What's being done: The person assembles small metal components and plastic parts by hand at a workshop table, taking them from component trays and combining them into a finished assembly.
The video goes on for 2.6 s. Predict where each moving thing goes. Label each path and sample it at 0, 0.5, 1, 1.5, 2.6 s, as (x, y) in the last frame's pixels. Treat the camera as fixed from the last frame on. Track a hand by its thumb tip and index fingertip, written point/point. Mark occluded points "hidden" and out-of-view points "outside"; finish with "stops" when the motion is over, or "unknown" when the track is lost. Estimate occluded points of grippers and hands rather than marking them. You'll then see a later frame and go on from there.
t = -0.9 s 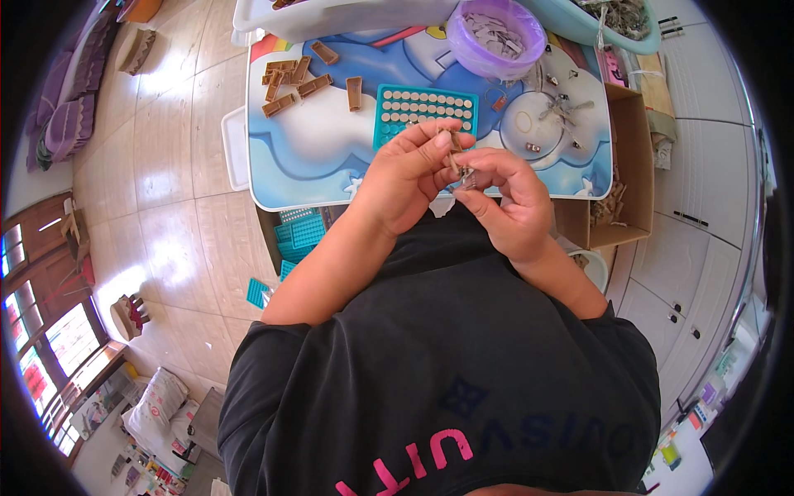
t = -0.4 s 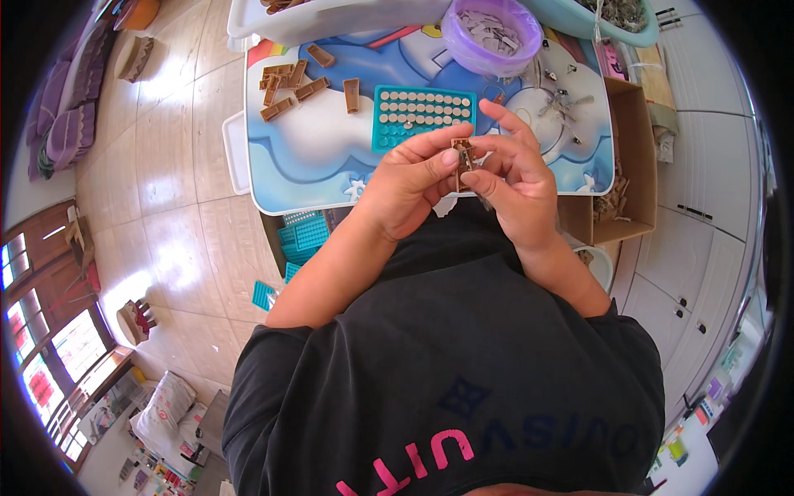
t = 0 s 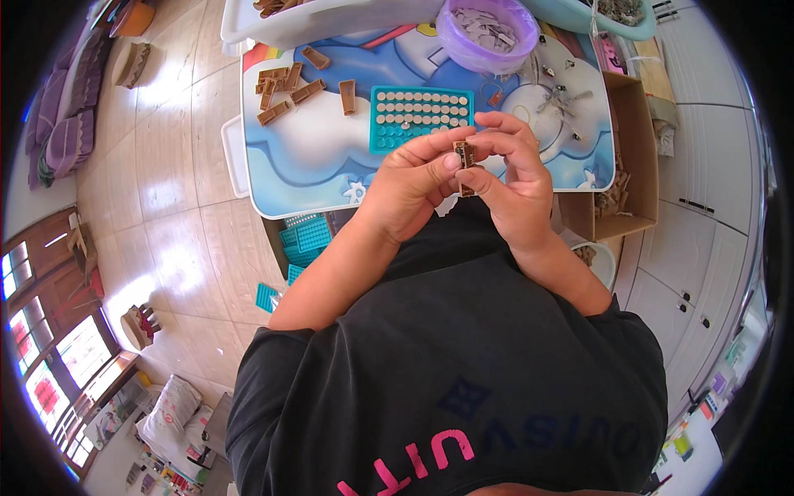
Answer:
brown plastic housing: (464, 169) (452, 160) (437, 150) (429, 156) (399, 167)
small metal component with bundled wire: (473, 197) (469, 208) (466, 219) hidden (416, 229)
left hand: (451, 156)/(470, 129) (443, 142)/(458, 128) (424, 131)/(436, 119) (421, 140)/(433, 127) (388, 152)/(401, 140)
right hand: (459, 174)/(472, 146) (461, 183)/(483, 131) (455, 189)/(460, 162) (440, 189)/(438, 174) (450, 138)/(448, 129)

